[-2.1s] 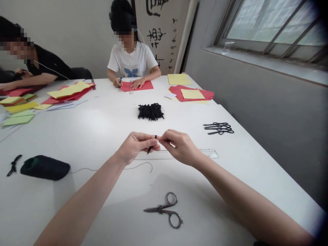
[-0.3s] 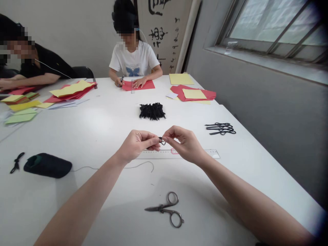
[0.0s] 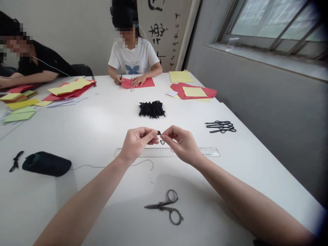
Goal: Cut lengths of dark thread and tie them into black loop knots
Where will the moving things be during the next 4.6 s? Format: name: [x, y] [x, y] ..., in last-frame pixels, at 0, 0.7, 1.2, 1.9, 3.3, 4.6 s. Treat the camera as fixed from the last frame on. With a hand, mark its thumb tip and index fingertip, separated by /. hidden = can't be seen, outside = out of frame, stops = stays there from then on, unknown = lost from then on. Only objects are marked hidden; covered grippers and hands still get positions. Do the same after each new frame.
black looped cord: [160, 137] [167, 130] [155, 138] [166, 137] [163, 144] [160, 136]
left hand: [159, 131]/[158, 135] [160, 140]/[158, 143] [139, 144]/[138, 145] [165, 144]/[163, 147] [162, 146]/[160, 149] [161, 133]/[160, 137]
right hand: [161, 136]/[164, 140] [172, 125]/[174, 129] [171, 135]/[171, 139] [170, 134]/[171, 137] [163, 145]/[167, 146] [162, 136]/[164, 140]

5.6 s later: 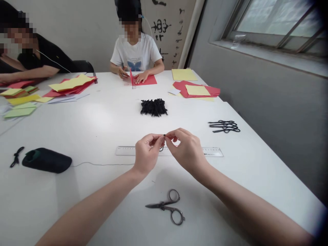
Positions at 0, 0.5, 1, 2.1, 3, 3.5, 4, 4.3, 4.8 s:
black looped cord: [163, 140] [167, 142] [164, 138] [167, 150] [163, 149] [159, 141] [166, 145] [177, 161] [229, 137]
left hand: [164, 137]/[166, 139] [165, 140]/[167, 143] [163, 136]/[163, 141] [167, 143]/[172, 142] [170, 146]/[168, 151] [154, 132]/[163, 137] [170, 143]/[172, 146] [186, 161]/[185, 165] [179, 157]/[177, 161]
right hand: [168, 138]/[166, 140] [172, 141]/[173, 143] [167, 135]/[168, 141] [173, 144]/[177, 149] [170, 136]/[172, 142] unknown

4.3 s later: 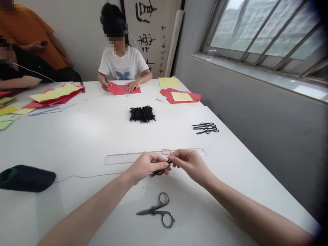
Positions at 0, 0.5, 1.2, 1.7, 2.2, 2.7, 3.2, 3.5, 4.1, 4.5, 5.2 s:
black looped cord: [166, 165] [210, 138] [208, 135] [209, 137] [195, 150] [177, 161] [178, 153] [178, 154] [179, 160] [159, 155] [164, 151]
left hand: [171, 164]/[171, 168] [166, 161]/[165, 165] [164, 160]/[165, 165] [165, 161]/[165, 165] [160, 147]/[163, 145] [177, 174]/[178, 166] [173, 167]/[171, 160] [173, 167]/[170, 161] [173, 174]/[169, 173] [160, 151]/[157, 157] [156, 152]/[153, 155]
right hand: [168, 156]/[168, 159] [229, 137]/[228, 135] [218, 140]/[214, 134] [218, 138]/[219, 137] [203, 146]/[206, 147] [185, 153]/[184, 154] [185, 143]/[185, 143] [186, 143]/[188, 144] [186, 148]/[188, 150] [170, 148]/[171, 155] [170, 147]/[171, 152]

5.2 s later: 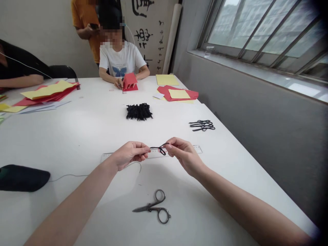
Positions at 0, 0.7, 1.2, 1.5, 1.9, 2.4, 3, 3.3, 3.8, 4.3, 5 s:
black looped cord: [160, 148] [157, 149] [152, 158] [146, 149] [149, 154] [150, 152] [147, 148] [151, 147] [153, 145] [154, 150] [150, 146]
left hand: [152, 149]/[149, 153] [136, 153]/[131, 155] [139, 153]/[135, 157] [143, 149]/[140, 155] [138, 167]/[138, 170] [154, 156]/[155, 151] [150, 145]/[151, 147] [151, 150]/[155, 148] [153, 147]/[155, 148] [155, 152]/[153, 157] [151, 150]/[154, 148]
right hand: [166, 145]/[167, 149] [178, 143]/[195, 147] [172, 135]/[170, 136] [145, 148]/[144, 155] [156, 145]/[159, 150] [155, 147]/[156, 153] [157, 146]/[156, 150] [158, 150]/[157, 156] [155, 146]/[155, 146] [156, 145]/[158, 148] [155, 151]/[155, 155]

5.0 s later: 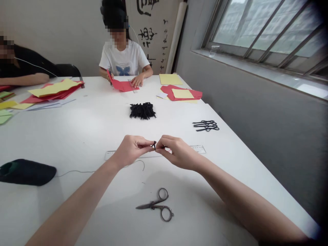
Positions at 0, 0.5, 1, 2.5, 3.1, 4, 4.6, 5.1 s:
black looped cord: [154, 145] [158, 138] [162, 141] [158, 145] [156, 139] [157, 142] [159, 146] [158, 143]
left hand: [155, 148]/[158, 147] [143, 148]/[143, 149] [163, 148]/[165, 143] [158, 147]/[156, 150] [154, 138]/[154, 141] [157, 141]/[158, 142] [155, 146]/[159, 149] [154, 144]/[156, 148]
right hand: [158, 150]/[159, 153] [174, 128]/[176, 132] [168, 136]/[169, 140] [159, 144]/[161, 147] [157, 142]/[160, 146] [161, 141]/[159, 142] [165, 147]/[165, 148] [161, 144]/[161, 148]

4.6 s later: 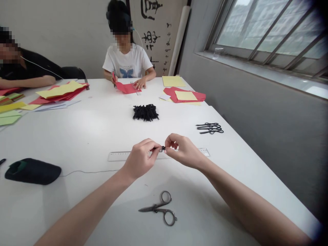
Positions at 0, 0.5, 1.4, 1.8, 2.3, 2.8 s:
black looped cord: [162, 148] [161, 145] [165, 144] [169, 158] [162, 159] [210, 142]
left hand: [158, 148]/[163, 151] [158, 146]/[160, 150] [160, 146]/[160, 148] [154, 143]/[159, 140] [172, 157]/[168, 162] [169, 157]/[168, 162]
right hand: [169, 149]/[169, 150] [165, 146]/[165, 150] [172, 140]/[173, 145] [173, 155]/[176, 158] [171, 145]/[176, 150] [228, 133]/[227, 136]

